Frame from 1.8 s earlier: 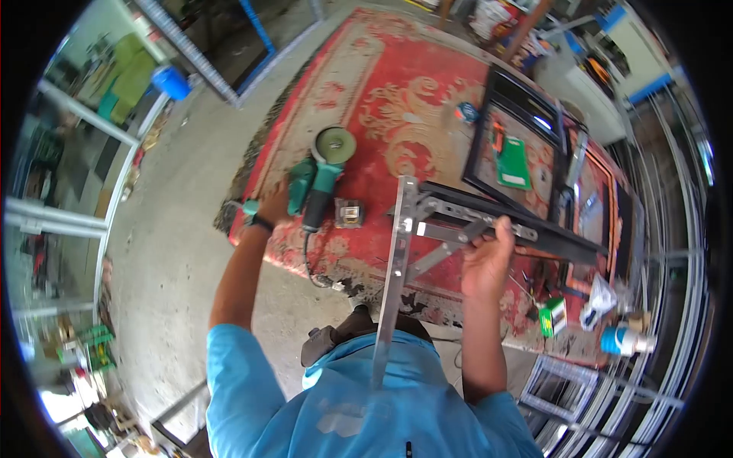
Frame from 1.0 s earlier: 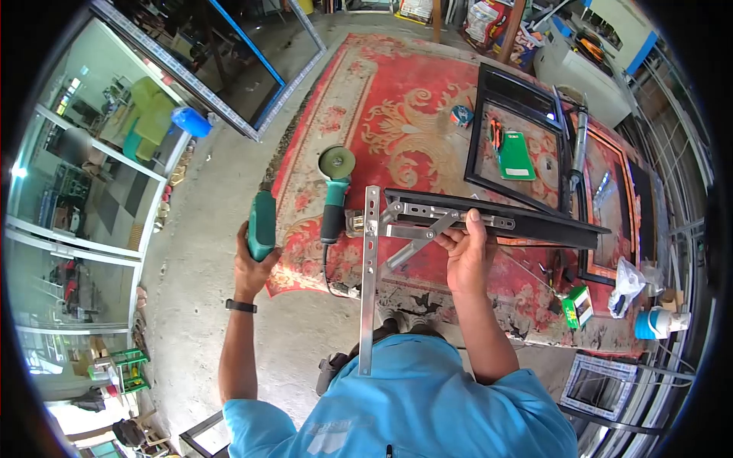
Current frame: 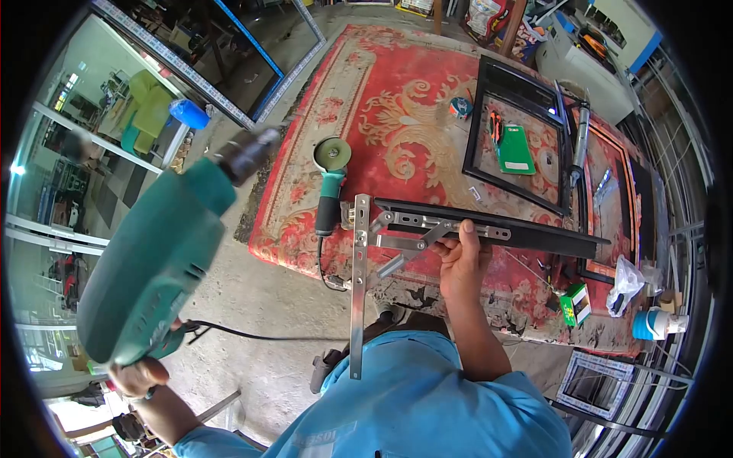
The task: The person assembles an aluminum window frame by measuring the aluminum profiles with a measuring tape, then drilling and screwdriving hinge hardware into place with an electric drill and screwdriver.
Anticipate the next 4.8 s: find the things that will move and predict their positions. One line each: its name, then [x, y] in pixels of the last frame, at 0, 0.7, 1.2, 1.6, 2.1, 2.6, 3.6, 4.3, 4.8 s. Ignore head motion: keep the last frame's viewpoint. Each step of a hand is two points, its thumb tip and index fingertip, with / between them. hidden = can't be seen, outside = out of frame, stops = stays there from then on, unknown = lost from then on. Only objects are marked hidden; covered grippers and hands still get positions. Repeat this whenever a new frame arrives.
green electric drill: [160, 258] [326, 328] [361, 300] [384, 279] [412, 224] [250, 197] [323, 216] [303, 233] [303, 233]
small black window frame: [493, 228] [500, 248] [501, 249] [506, 247] [507, 242] [492, 215] [543, 240] [527, 257] [521, 233]
metal friction hinge: [392, 243] [412, 263] [416, 261] [416, 258] [410, 257] [395, 236] [424, 260] [392, 302] [379, 323]
left hand: [165, 382]/[158, 299] [297, 450]/[301, 264] [313, 438]/[338, 232] [316, 401]/[376, 199] [344, 369]/[387, 141] [142, 316]/[149, 230] [314, 232]/[293, 204] [334, 219]/[325, 170] [457, 250]/[479, 237]
right hand: [468, 221]/[458, 221] [463, 242]/[456, 232] [460, 241]/[457, 228] [459, 239]/[453, 231] [462, 234]/[455, 225] [466, 205]/[455, 202] [494, 214]/[489, 209] [477, 246]/[463, 237] [462, 211]/[451, 205]

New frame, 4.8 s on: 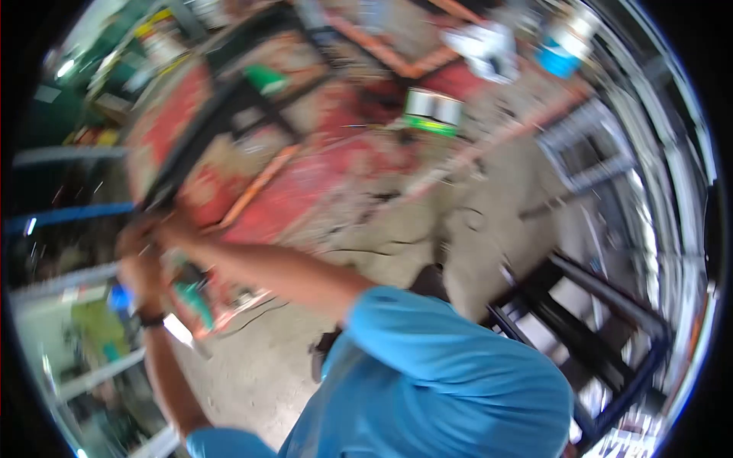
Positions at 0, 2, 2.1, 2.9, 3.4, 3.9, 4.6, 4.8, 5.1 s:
small black window frame: [218, 160] hidden hidden hidden [214, 170] [188, 189] [151, 192] [149, 194] [141, 190]
metal friction hinge: [172, 321] hidden hidden hidden hidden [153, 295] [150, 259] [142, 259] [131, 253]

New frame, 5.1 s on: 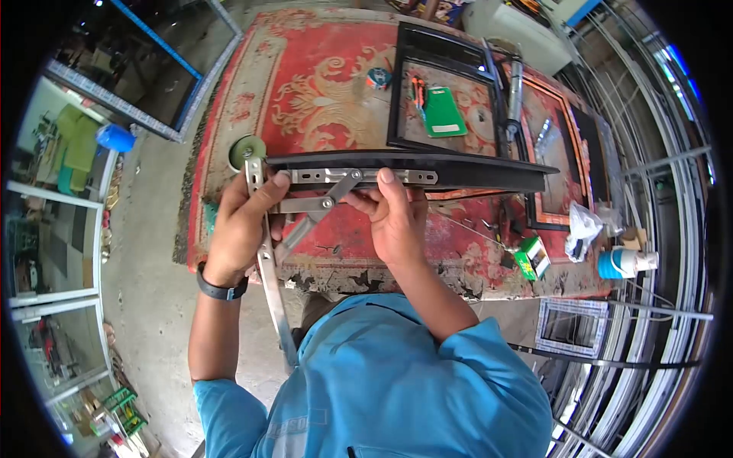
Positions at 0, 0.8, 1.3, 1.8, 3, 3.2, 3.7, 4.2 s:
green electric drill: [211, 215] [211, 215] [211, 215] [211, 215] [211, 215] [211, 215] [211, 215] [221, 226]
small black window frame: [418, 174] [403, 178] [401, 166] [402, 165] [394, 163] [395, 163] [402, 164] [403, 157]
left hand: [281, 177]/[281, 188] [291, 187]/[301, 187] [292, 184]/[297, 185] [292, 185]/[299, 184] [290, 184]/[298, 180] [289, 182]/[299, 176] [228, 201]/[220, 193] [236, 256]/[204, 230]
right hand: [381, 175]/[377, 170] [387, 182]/[381, 164] [389, 169]/[379, 158] [391, 173]/[384, 159] [390, 173]/[384, 159] [390, 175]/[386, 160] [389, 163]/[381, 152] [387, 156]/[381, 146]

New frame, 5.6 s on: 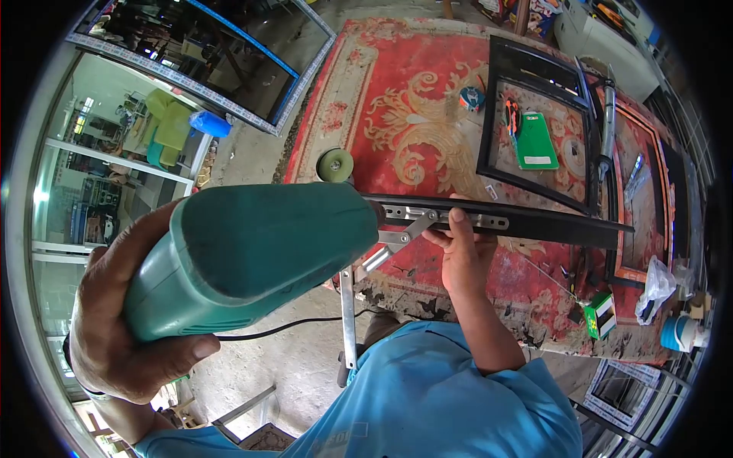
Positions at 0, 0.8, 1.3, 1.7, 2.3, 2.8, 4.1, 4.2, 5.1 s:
green electric drill: [252, 254] [258, 200] [244, 179] [237, 181] [210, 184] [173, 206] [225, 182] [226, 180] [248, 181]
small black window frame: [498, 220] [503, 217] [502, 216] [507, 214] [507, 212] [508, 207] stops
metal friction hinge: [392, 238] [394, 238] [395, 238] [395, 238] [386, 237] [379, 243] [382, 244] [380, 246] [413, 224]
left hand: [213, 360]/[170, 206] [199, 354]/[171, 135] [187, 350]/[181, 121] [184, 319]/[159, 122] [188, 297]/[160, 132] [197, 283]/[166, 134] [231, 266]/[175, 140] [240, 263]/[179, 143] [258, 266]/[202, 170]
right hand: [454, 211]/[453, 197] [454, 209]/[454, 195] [453, 209]/[454, 196] [455, 206]/[455, 192] [455, 204]/[454, 191] [459, 200]/[454, 196] stops

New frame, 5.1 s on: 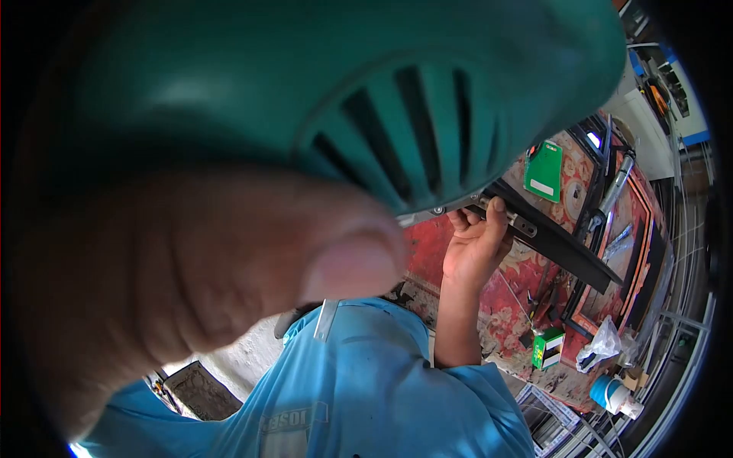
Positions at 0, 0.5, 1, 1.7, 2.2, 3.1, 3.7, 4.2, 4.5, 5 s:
green electric drill: [338, 92] [309, 38] [240, 152] [287, 166] stops
small black window frame: [538, 229] [540, 224] [519, 192] [535, 209] [521, 186] [472, 169] [439, 146] [427, 136] [440, 144] [450, 146]
metal friction hinge: [438, 212] [405, 201] [421, 165] [440, 160] [480, 164] [431, 132] [353, 106] [363, 73] [394, 81] [397, 71]
left hand: [317, 240]/[245, 51] [146, 334]/[178, 58] [243, 182]/[239, 145] [315, 120]/[318, 94] [471, 130]/[477, 109] [451, 111]/[436, 89] [386, 72]/[378, 55] [372, 58]/[364, 45] [379, 92]/[395, 61] [381, 65]/[377, 51]
right hand: [496, 203]/[495, 188] [501, 180]/[499, 168] [511, 169]/[506, 165] [519, 163]/[507, 155] [535, 163]/[524, 153] [520, 240]/[512, 214] [590, 338]/[589, 339] [561, 354]/[565, 352] [567, 362]/[570, 360] [574, 317]/[581, 315]

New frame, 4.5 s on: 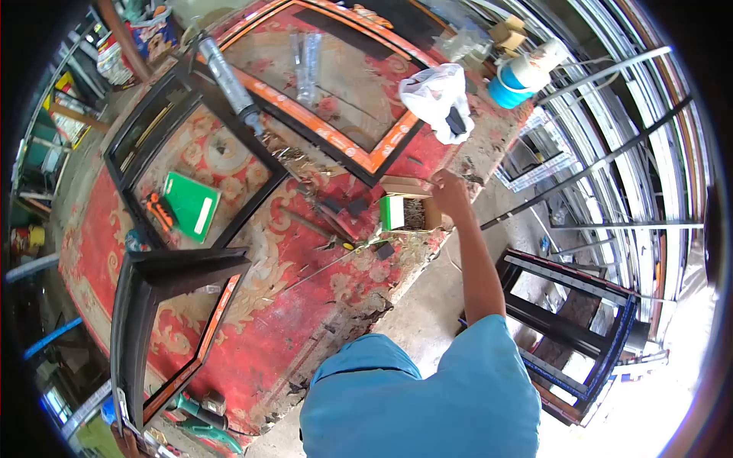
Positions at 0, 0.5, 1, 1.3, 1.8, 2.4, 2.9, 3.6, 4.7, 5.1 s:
small black window frame: [172, 326] [173, 312] [171, 315] [169, 335] [152, 299] [193, 264] [194, 257] [194, 257] [192, 260] [154, 275]
metal friction hinge: [132, 427] [124, 410] [150, 435] [163, 443] [133, 455] [222, 400] [240, 389] [247, 382] [179, 351] [184, 372]
left hand: [141, 440]/[121, 426] [126, 430]/[117, 419] [131, 438]/[122, 429] [139, 446]/[129, 436] [118, 455]/[121, 457] [203, 390]/[191, 388] [227, 385]/[215, 380] [237, 380]/[226, 375] [162, 331]/[158, 329] [159, 355]/[148, 344]
right hand: [435, 184]/[434, 177] [350, 204]/[352, 187] [253, 285]/[256, 216] [191, 325]/[179, 252] [155, 271]/[180, 233] [199, 217]/[220, 185] [291, 152]/[288, 148] [293, 161]/[292, 155] [218, 214]/[222, 210] [209, 229]/[212, 225]

